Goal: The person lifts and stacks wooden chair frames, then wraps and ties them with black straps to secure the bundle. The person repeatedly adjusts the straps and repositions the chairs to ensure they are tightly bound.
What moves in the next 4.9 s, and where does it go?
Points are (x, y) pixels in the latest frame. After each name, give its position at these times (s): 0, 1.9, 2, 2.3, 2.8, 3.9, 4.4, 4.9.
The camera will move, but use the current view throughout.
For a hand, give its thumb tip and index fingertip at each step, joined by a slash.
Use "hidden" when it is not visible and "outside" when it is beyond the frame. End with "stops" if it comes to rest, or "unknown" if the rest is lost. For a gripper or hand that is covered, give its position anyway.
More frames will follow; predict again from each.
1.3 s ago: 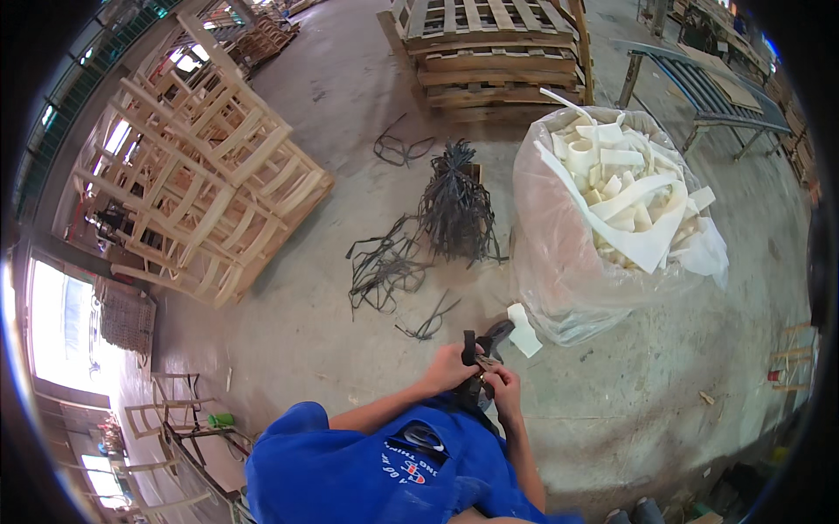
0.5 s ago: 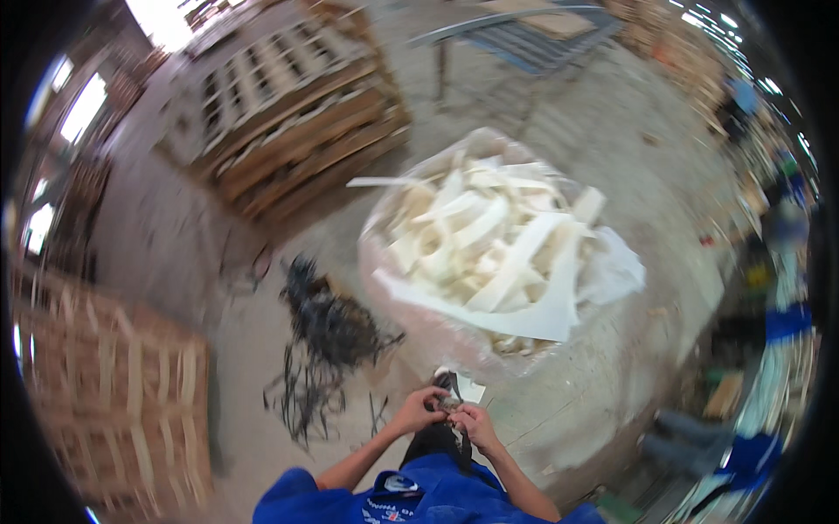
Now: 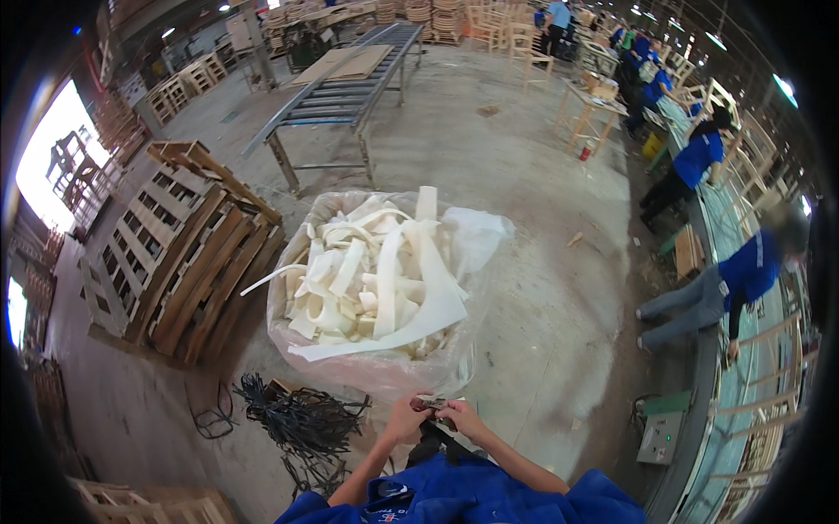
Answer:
black ratchet strap with metal buckle: (431, 406) (562, 179) (559, 175) (549, 131) (522, 83) (472, 33) (457, 28) (435, 30)
left hand: (431, 411)/(431, 395) (573, 168)/(571, 163) (568, 162)/(566, 157) (553, 118)/(550, 116) (524, 71)/(521, 68) (476, 25)/(474, 24) (458, 21)/(456, 22) (436, 25)/(432, 25)
right hand: (442, 411)/(440, 419) (583, 171)/(581, 173) (574, 164)/(572, 166) (560, 118)/(559, 121) (527, 74)/(527, 75) (476, 26)/(475, 27) (461, 21)/(460, 23) (447, 27)/(448, 29)

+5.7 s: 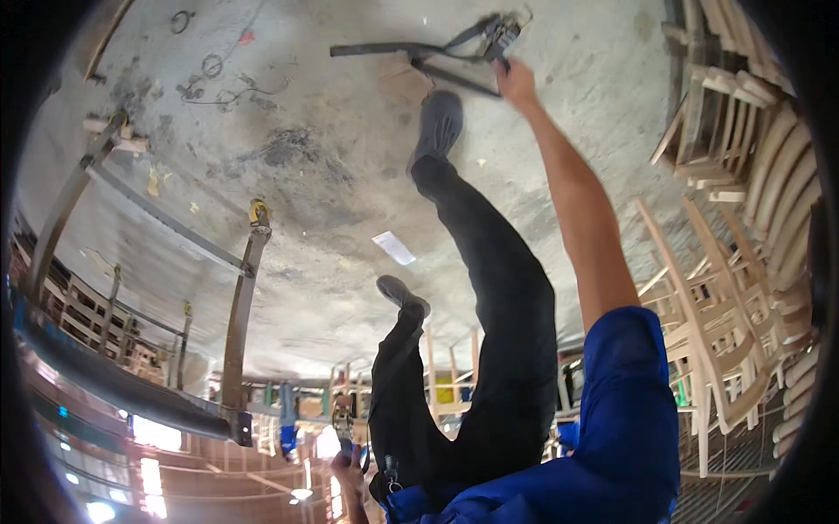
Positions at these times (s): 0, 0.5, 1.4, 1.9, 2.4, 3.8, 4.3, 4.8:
black ratchet strap with metal buckle: (343, 426) (378, 446) (240, 469) (185, 456) (152, 438) hidden hidden hidden
black ratchet strap with metal buckle: (488, 39) (348, 487) (257, 490) (211, 466) (198, 441) (218, 439) (211, 436) (205, 424)
left hand: (360, 453)/(359, 461) (374, 478)/(377, 477) (240, 488)/(246, 484) (172, 474)/(172, 470) (156, 440)/(150, 437) (226, 429)/(227, 430) (220, 428)/(220, 428) (208, 426)/(209, 425)
right hand: (479, 64)/(492, 65) (355, 481)/(360, 474) (251, 495)/(251, 487) (210, 467)/(209, 461) (195, 441)/(195, 437) (210, 451)/(209, 449) (205, 449)/(202, 446) (199, 425)/(198, 422)

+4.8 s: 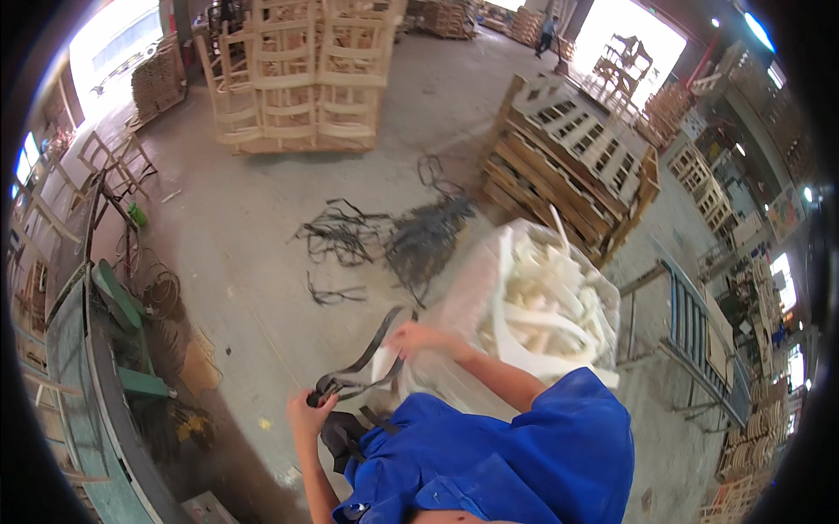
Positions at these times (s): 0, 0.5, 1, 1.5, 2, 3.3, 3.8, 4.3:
black ratchet strap with metal buckle: (347, 376) (200, 255) (170, 141) (129, 132) (108, 133) (104, 152) stops
left hand: (336, 400)/(316, 396) (203, 263)/(196, 258) (143, 150)/(146, 147) (114, 133)/(116, 133) (99, 129)/(104, 133) (103, 146)/(106, 148) (104, 147)/(105, 152) (106, 143)/(109, 145)
right hand: (399, 351)/(393, 343) (203, 254)/(214, 253) (173, 137)/(175, 146) (136, 124)/(137, 130) (112, 130)/(117, 132) (109, 153)/(108, 154) stops

